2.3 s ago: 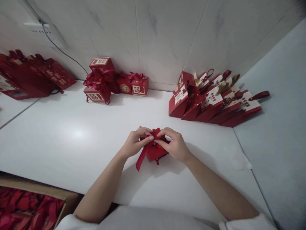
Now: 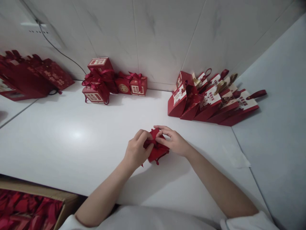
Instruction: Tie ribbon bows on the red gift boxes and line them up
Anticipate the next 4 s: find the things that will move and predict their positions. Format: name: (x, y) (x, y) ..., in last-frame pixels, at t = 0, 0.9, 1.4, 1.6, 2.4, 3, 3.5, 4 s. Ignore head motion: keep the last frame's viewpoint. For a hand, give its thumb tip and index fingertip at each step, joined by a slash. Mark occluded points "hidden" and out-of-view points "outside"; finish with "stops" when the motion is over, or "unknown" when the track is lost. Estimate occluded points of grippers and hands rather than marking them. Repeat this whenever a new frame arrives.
left hand: (148, 142)/(151, 142) (150, 145)/(145, 146) (149, 142)/(146, 147) (149, 143)/(144, 148) (149, 141)/(148, 140) (156, 145)/(156, 143) (149, 136)/(152, 138) (158, 145)/(156, 145)
right hand: (156, 139)/(157, 140) (157, 140)/(160, 143) (159, 139)/(160, 143) (162, 138)/(165, 143) (166, 136)/(168, 142) (163, 134)/(163, 139) (167, 132)/(163, 134) (164, 140)/(166, 143)

